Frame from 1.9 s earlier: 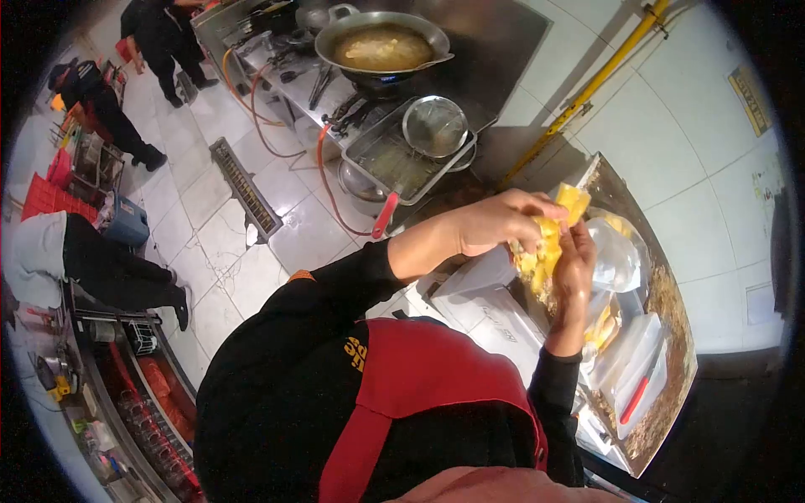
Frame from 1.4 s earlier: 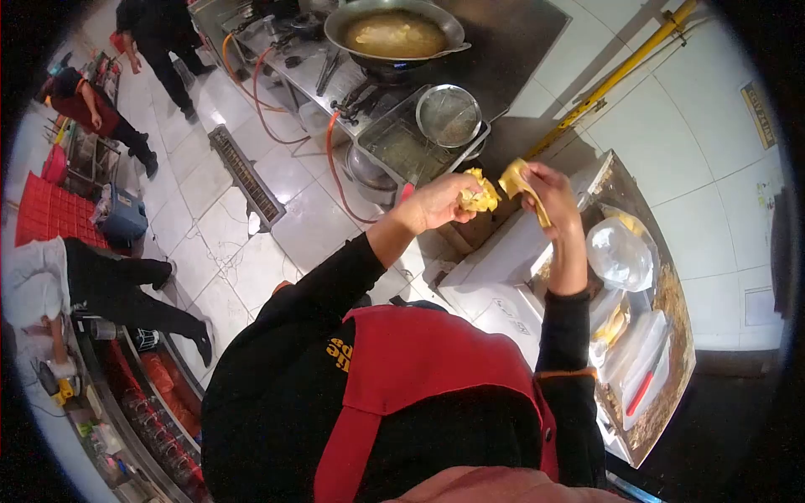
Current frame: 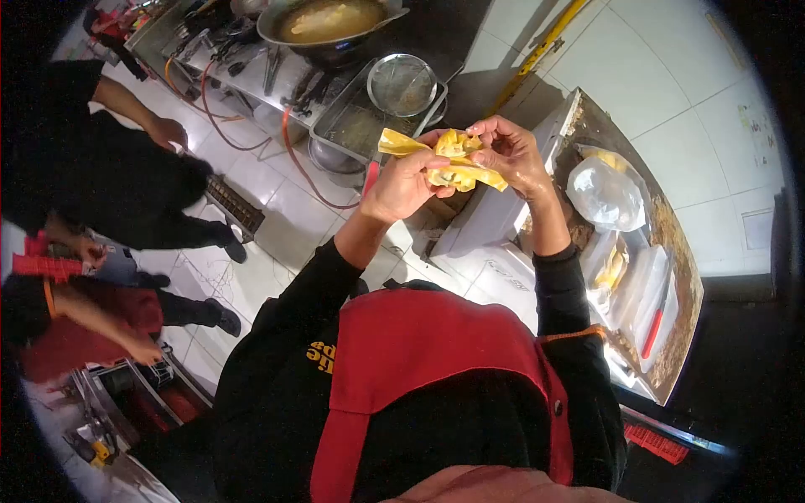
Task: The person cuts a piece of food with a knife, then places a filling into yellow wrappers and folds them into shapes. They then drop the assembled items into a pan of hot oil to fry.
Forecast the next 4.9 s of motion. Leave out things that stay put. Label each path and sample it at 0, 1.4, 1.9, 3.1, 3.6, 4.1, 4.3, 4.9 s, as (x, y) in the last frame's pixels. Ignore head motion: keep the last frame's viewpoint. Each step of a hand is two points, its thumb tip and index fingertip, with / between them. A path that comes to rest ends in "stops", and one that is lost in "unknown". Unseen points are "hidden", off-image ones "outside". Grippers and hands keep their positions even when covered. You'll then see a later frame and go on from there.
bunch of yellow filled wrappers: (453, 157) (515, 241) (522, 226) (536, 215) (517, 203) (530, 208) (547, 204) (688, 256)
yellow wrapper sheet: hidden (637, 271) (611, 258) (562, 235) (573, 255) (643, 237) (660, 299) (647, 333)
white plastic bag: (605, 194) (605, 194) (605, 194) (605, 194) (593, 203) (585, 190) (583, 186) (697, 223)
left hand: (440, 156)/(457, 137) (538, 202)/(543, 210) (516, 215)/(527, 212) (531, 212)/(553, 203) (513, 196)/(533, 190) (530, 202)/(550, 188) (545, 200)/(566, 184) (692, 251)/(706, 247)
right hand: (469, 157)/(471, 134) (535, 247)/(542, 229) (606, 262)/(611, 262) (554, 206)/(565, 187) (577, 232)/(597, 224) (653, 244)/(657, 234) (667, 283)/(677, 290) (653, 330)/(655, 337)

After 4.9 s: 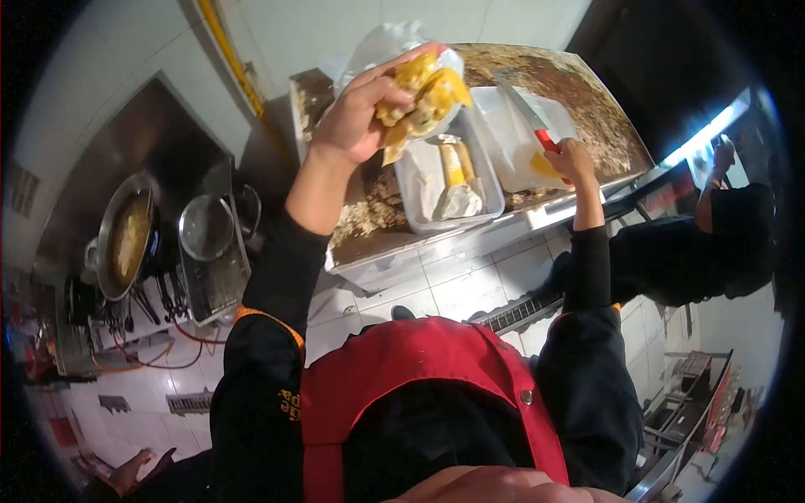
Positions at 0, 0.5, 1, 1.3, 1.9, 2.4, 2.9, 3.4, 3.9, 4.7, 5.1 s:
bunch of yellow filled wrappers: (421, 98) (508, 140) (429, 133) (431, 142) (389, 182) (346, 188) (272, 303) (187, 372) (200, 384) (174, 402) (171, 395)
yellow wrapper sheet: (545, 165) (569, 166) (542, 151) (488, 141) (481, 177) (517, 148) (242, 260) (187, 369) (158, 405) (158, 428) (158, 428)
white plastic bag: (390, 60) (506, 100) (465, 106) (454, 100) (454, 123) (470, 135) stops
red-handled knife: (537, 128) (554, 104) (532, 127) stops
left hand: (406, 94)/(437, 55) (509, 132)/(523, 122) (429, 127)/(442, 102) (428, 139)/(442, 119) (380, 178)/(391, 156) (333, 183)/(352, 163) (262, 311)/(267, 264) (178, 390)/(172, 366) (193, 383)/(196, 370) (178, 404)/(167, 393) (171, 396)/(163, 384)
right hand: (550, 153)/(561, 154) (572, 144)/(575, 137) (519, 138)/(538, 123) (485, 114)/(477, 104) (471, 157)/(474, 149) (495, 120)/(508, 111) (248, 239)/(242, 229) (195, 343)/(193, 341) (160, 380)/(166, 379) (175, 398)/(168, 395) (175, 392)/(168, 393)

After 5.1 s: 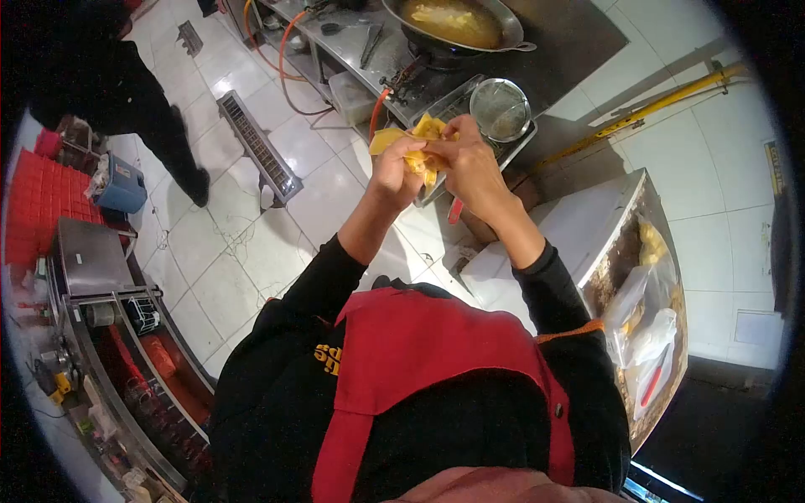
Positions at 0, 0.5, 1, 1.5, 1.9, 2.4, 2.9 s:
bunch of yellow filled wrappers: (424, 148) (428, 130) (464, 141) (571, 200) (628, 243) (638, 266) (618, 244)
yellow wrapper sheet: (390, 141) (390, 125) (426, 128) (561, 171) (632, 222) (641, 251) (602, 229)
left hand: (419, 146)/(429, 132) (418, 126)/(422, 106) (456, 138)/(463, 116) (563, 198)/(567, 193) (616, 230)/(622, 219) (633, 255)/(630, 249) (620, 248)/(620, 238)
right hand: (442, 161)/(435, 148) (450, 158)/(447, 137) (466, 157)/(466, 153) (580, 220)/(590, 229) (626, 274)/(634, 269) (634, 296)/(636, 295) (614, 253)/(619, 240)

